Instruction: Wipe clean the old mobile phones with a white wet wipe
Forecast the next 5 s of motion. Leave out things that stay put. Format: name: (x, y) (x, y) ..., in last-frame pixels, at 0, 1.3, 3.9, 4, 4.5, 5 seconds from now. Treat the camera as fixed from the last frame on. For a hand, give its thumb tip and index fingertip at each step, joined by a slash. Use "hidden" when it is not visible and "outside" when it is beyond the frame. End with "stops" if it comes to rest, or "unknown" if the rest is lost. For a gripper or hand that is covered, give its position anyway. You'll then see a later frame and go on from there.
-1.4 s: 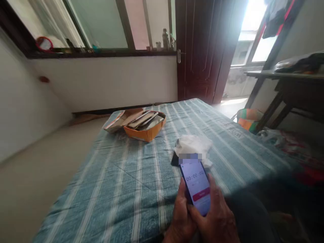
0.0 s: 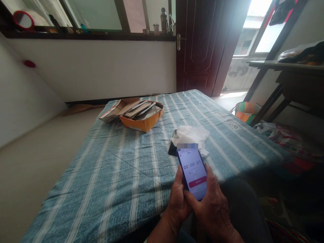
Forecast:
smartphone with lit timer screen: (194, 171) (230, 177) hidden hidden hidden hidden
white wet wipe: (191, 138) (191, 138) (191, 138) (191, 138) (186, 141) (196, 154)
left hand: (182, 166)/(198, 165) (215, 167)/(242, 175) unknown
right hand: (189, 188)/(208, 165) (223, 191)/(251, 172) unknown

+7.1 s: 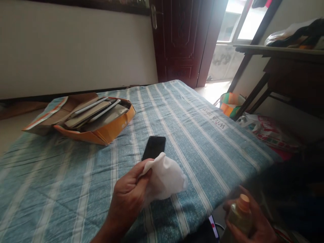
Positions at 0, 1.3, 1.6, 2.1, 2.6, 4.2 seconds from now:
white wet wipe: (163, 177) (170, 170) (172, 157) (167, 156) (159, 150) (158, 152)
yellow-green spray bottle: (240, 219) (221, 238) (211, 225) (189, 224) (181, 216) (192, 224)
left hand: (153, 169)/(156, 162) (157, 182)/(157, 156) (153, 164)/(158, 156) (147, 153)/(151, 148) (137, 152)/(140, 141) (139, 153)/(142, 145)
right hand: (229, 217)/(236, 188) (221, 217)/(217, 162) (198, 195)/(204, 156) (172, 187)/(179, 154) (164, 181)/(169, 152) (177, 189)/(184, 159)

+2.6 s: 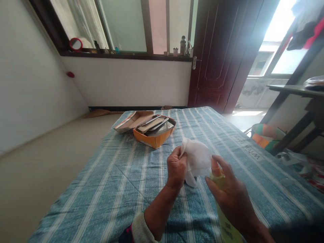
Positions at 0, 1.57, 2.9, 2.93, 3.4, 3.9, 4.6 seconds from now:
white wet wipe: (196, 159) (196, 160) (201, 165) (200, 164) (196, 163) (194, 171) (190, 170)
yellow-green spray bottle: (225, 205) (235, 211) hidden hidden hidden hidden hidden
left hand: (188, 153)/(189, 147) (189, 154)/(189, 150) (193, 158)/(193, 155) (193, 158)/(192, 155) (189, 158)/(189, 157) (188, 162)/(188, 156) (185, 158)/(182, 152)
right hand: (211, 176)/(214, 157) (221, 184)/(227, 164) unknown

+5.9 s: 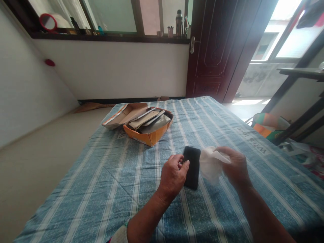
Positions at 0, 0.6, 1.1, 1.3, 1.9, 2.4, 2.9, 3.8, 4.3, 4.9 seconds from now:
white wet wipe: (213, 163) (195, 161) (193, 157) (195, 148) (190, 156) (189, 157) (191, 153) (194, 147) (194, 145) (194, 158)
black mobile phone: (191, 167) (190, 162) (190, 165) (190, 164) (187, 173) (185, 173) (186, 172) (187, 169) (188, 168) (185, 170)
left hand: (189, 162)/(187, 158) (193, 177)/(184, 156) (191, 179)/(183, 155) (190, 180)/(180, 154) (188, 185)/(178, 156) (188, 183)/(176, 155) stops
right hand: (214, 154)/(214, 154) (195, 175)/(188, 165) (192, 161)/(190, 167) (194, 154)/(191, 159) (186, 167)/(180, 168) (185, 171)/(178, 171) (187, 166)/(182, 167) (189, 158)/(184, 161) (191, 155)/(187, 159) (191, 174)/(183, 176)

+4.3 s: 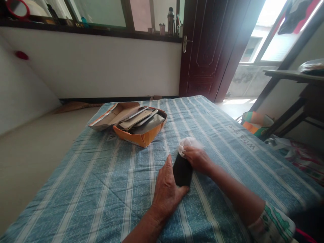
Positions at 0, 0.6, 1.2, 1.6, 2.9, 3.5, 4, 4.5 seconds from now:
white wet wipe: (189, 145) (189, 158) (191, 160) (195, 159) (182, 149) (179, 144) (182, 149) (186, 153)
black mobile phone: (183, 169) (180, 170) (181, 169) (184, 171) (176, 173) (175, 175) (175, 184) (173, 172)
left hand: (183, 186)/(170, 156) (182, 183)/(172, 155) (182, 184)/(173, 156) (175, 166)/(170, 160) (170, 167)/(173, 163) (169, 177)/(165, 163) (175, 194)/(166, 192) (168, 191)/(161, 191)
right hand: (186, 155)/(182, 159) (187, 174)/(179, 177) (191, 170)/(183, 172) (194, 170)/(185, 167) (184, 157)/(177, 158) (181, 153)/(176, 156) unknown

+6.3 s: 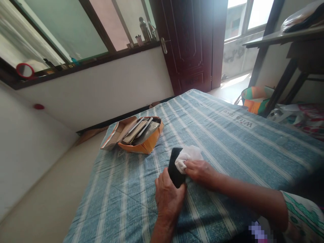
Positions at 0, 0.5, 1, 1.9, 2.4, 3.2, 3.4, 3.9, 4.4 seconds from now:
white wet wipe: (187, 157) (179, 150) (173, 156) (168, 159) (179, 147) (179, 148) (177, 149) (164, 160) (173, 158)
black mobile phone: (177, 168) (171, 172) (168, 176) (170, 170) (171, 167) (172, 167) (172, 167) (171, 171) (174, 171)
left hand: (179, 182)/(169, 169) (170, 186)/(160, 168) (170, 187)/(157, 172) (169, 183)/(158, 163) (168, 182)/(157, 164) (170, 179)/(162, 174) (170, 180)/(161, 173) (172, 178)/(162, 173) (173, 177)/(164, 171)
right hand: (187, 171)/(187, 173) (177, 160)/(178, 162) (169, 174)/(166, 172) (168, 169)/(164, 171) (180, 152)/(175, 154) (181, 151)/(174, 151) (180, 149)/(174, 149) (166, 164)/(163, 166) (178, 157)/(173, 161)

